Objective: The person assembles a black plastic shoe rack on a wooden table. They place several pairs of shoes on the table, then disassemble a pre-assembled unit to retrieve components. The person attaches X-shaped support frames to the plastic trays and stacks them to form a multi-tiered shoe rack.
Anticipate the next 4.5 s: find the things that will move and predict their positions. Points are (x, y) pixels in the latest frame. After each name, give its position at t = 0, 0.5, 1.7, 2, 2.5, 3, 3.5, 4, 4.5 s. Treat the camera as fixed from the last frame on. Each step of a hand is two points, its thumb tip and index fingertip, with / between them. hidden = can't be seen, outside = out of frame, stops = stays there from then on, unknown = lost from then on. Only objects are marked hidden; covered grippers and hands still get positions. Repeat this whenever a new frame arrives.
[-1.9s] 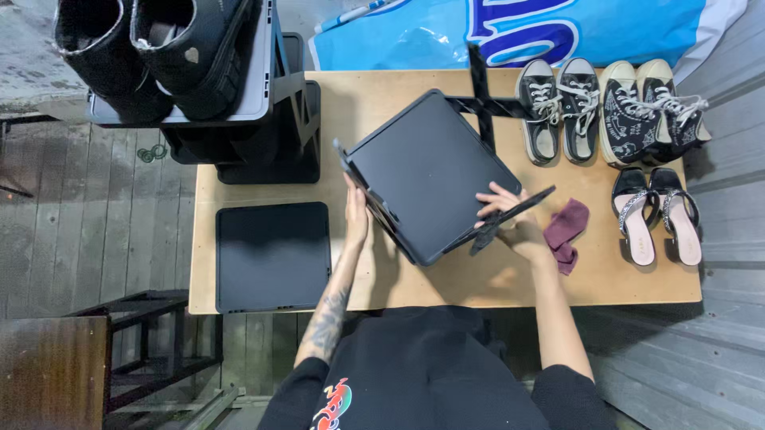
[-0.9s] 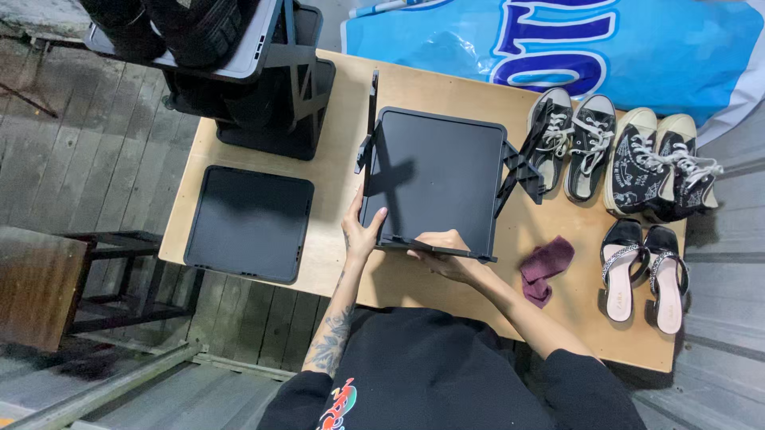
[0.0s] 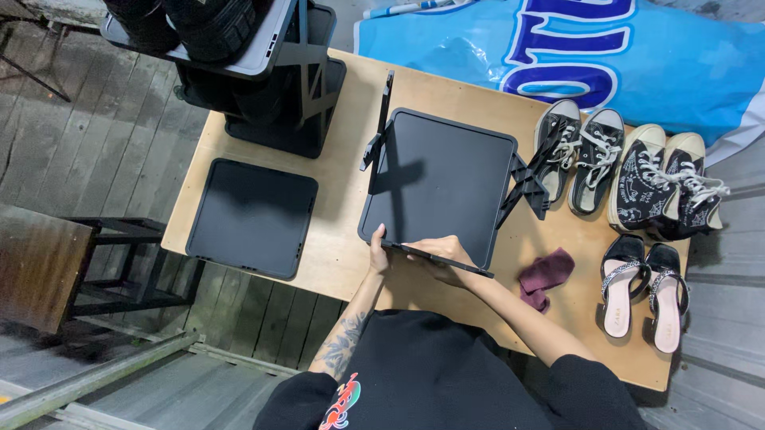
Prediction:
black X-shaped support frame: (434, 259) (434, 253) (440, 258) (439, 257) (429, 258) (417, 252) (305, 202) (344, 157) (366, 137)
black X-shaped support frame: (379, 134) (379, 134) (379, 134) (379, 134) (379, 134) (379, 134) (389, 144) (390, 156) (398, 164)
left hand: (379, 225)/(397, 223) (376, 230)/(387, 221) (399, 250)/(396, 244) (399, 249)/(396, 244) (391, 245)/(391, 244) (403, 250)/(402, 242) (297, 219)/(296, 211) (338, 179)/(333, 157) (362, 156)/(359, 135)
right hand: (411, 257)/(405, 247) (415, 259)/(413, 248) (448, 260)/(445, 250) (450, 268)/(449, 256) (450, 260)/(446, 254) (445, 264)/(444, 256) (391, 212)/(408, 199) (367, 210)/(388, 200) (377, 212)/(397, 207)

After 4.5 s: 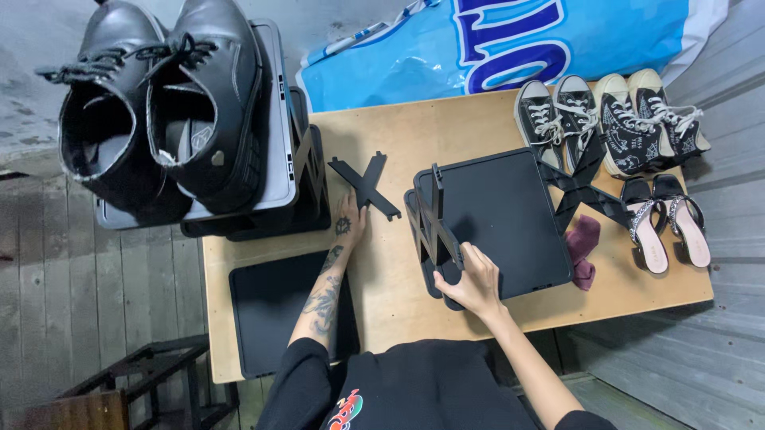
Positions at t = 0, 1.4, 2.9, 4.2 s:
black X-shaped support frame: (440, 219) (484, 293) (453, 250) (360, 187)
black X-shaped support frame: (578, 188) (494, 146) (504, 155) (504, 155)
left hand: (364, 205)/(352, 186) (431, 289)/(435, 280) (427, 275)/(423, 269) (348, 207)/(347, 191)
right hand: (437, 271)/(456, 259) (497, 295)/(491, 288) (482, 280)/(490, 262) (368, 212)/(369, 201)

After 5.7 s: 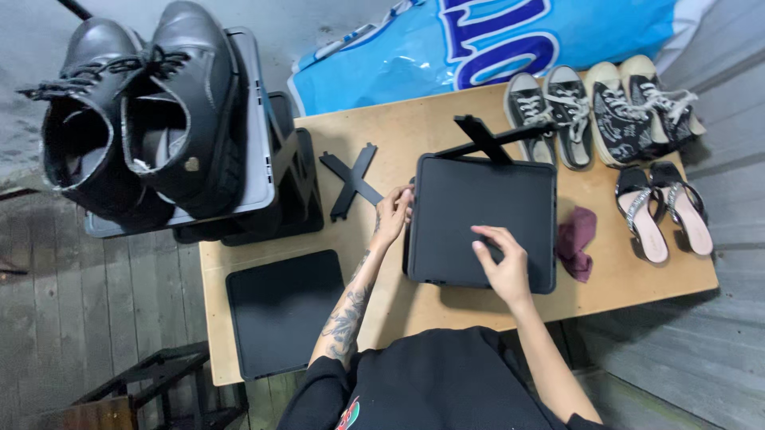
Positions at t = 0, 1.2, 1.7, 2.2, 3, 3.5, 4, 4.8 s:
black plastic tray rack unit: (483, 222) (486, 238) (475, 230) (469, 229) (476, 223) (476, 222) (526, 226) (534, 231)
black X-shaped support frame: (490, 142) hidden (477, 296) (529, 293) (541, 291) (536, 288) (604, 285) (402, 201)
left hand: (408, 194)/(412, 189) (400, 274)/(406, 274) (448, 299)/(454, 280) (486, 297)/(492, 284) (480, 294)/(477, 290) (481, 294)/(478, 288) (541, 294)/(531, 289) (377, 228)/(370, 215)
right hand: (476, 242)/(475, 228) (548, 267)/(556, 243) (525, 186)/(513, 172) (505, 178)/(488, 161) (547, 286)/(539, 279) (551, 283)/(546, 275) (595, 295)/(590, 284) (414, 234)/(418, 215)

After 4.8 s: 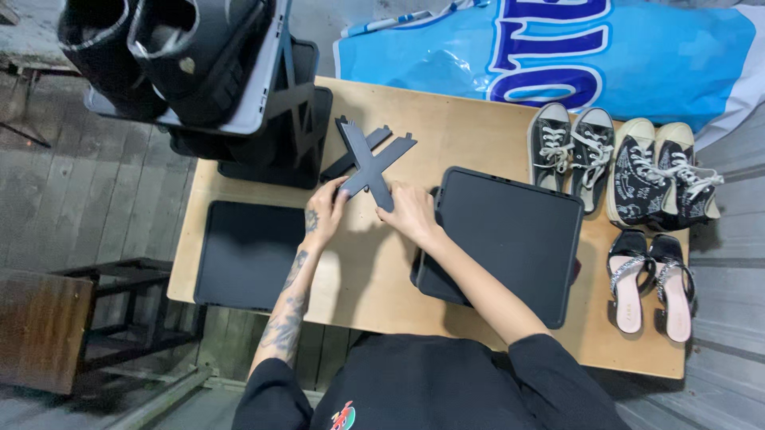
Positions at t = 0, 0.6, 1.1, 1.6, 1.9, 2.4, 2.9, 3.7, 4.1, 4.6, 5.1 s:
black plastic tray rack unit: (501, 246) (501, 246) (501, 246) (501, 246) (494, 252) (490, 257) (490, 258) (488, 255) (478, 248) (470, 255) (459, 258)
black X-shaped support frame: (369, 168) (356, 148) (360, 151) (353, 146) stops
left hand: (347, 192)/(345, 179) (343, 179)/(340, 155) (343, 179)/(345, 163) (353, 178)/(348, 156) (409, 196)/(418, 190) (424, 213)/(432, 212) (421, 212)/(430, 215) (418, 210)/(433, 206) (396, 235)/(409, 236) (417, 199)/(428, 195) (413, 218)/(423, 216)
right hand: (380, 210)/(391, 193) (364, 184)/(374, 172) (370, 188)/(379, 173) (372, 175)/(384, 155) (440, 186)/(448, 169) (431, 226)/(428, 199) (428, 235)/(425, 200) (444, 193)/(445, 163) (454, 186)/(461, 179) (414, 221)/(428, 201) (401, 227)/(420, 208)

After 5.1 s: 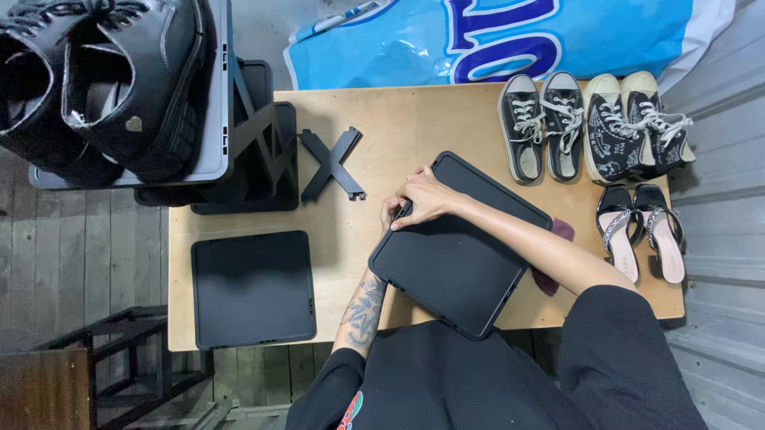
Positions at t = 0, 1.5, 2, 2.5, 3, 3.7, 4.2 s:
black plastic tray rack unit: (461, 245) (458, 262) (458, 254) (460, 265) (459, 262) (456, 264) (452, 258)
left hand: (406, 215)/(416, 210) (390, 267)/(391, 249) (371, 205)/(382, 206) (404, 204)/(406, 208) (396, 209)/(402, 205) (386, 212)/(397, 213) (360, 198)/(378, 202)
right hand: (397, 231)/(412, 207) (392, 285)/(389, 250) (389, 257)/(375, 227) (396, 218)/(405, 192) (393, 215)/(403, 196) (390, 229)/(400, 201) (386, 227)/(386, 202)

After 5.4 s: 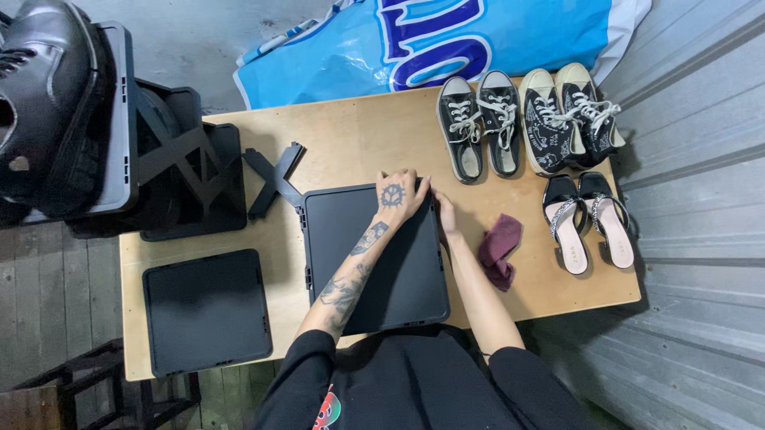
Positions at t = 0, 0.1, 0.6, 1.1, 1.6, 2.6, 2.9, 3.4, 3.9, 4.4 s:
black plastic tray rack unit: (375, 258) (373, 258) (373, 257) (372, 242) (369, 245) (368, 236) (368, 238) (377, 240) (381, 234) (384, 226)
left hand: (428, 177)/(414, 182) (429, 177)/(413, 184) (438, 183)/(417, 185) (424, 159)/(403, 165) (428, 163)/(409, 171) (448, 198)/(434, 195) (447, 223)/(432, 217) (449, 206)/(447, 194) (313, 245)/(301, 236) (320, 244)/(321, 237)
right hand: (435, 189)/(421, 184) (436, 199)/(420, 192) (435, 199)/(421, 200) (440, 202)/(431, 202) (438, 242)/(432, 225) (439, 232)/(428, 234) (440, 232)/(427, 233) (444, 259)/(435, 248) (429, 303)/(426, 290) (438, 282)/(444, 291)

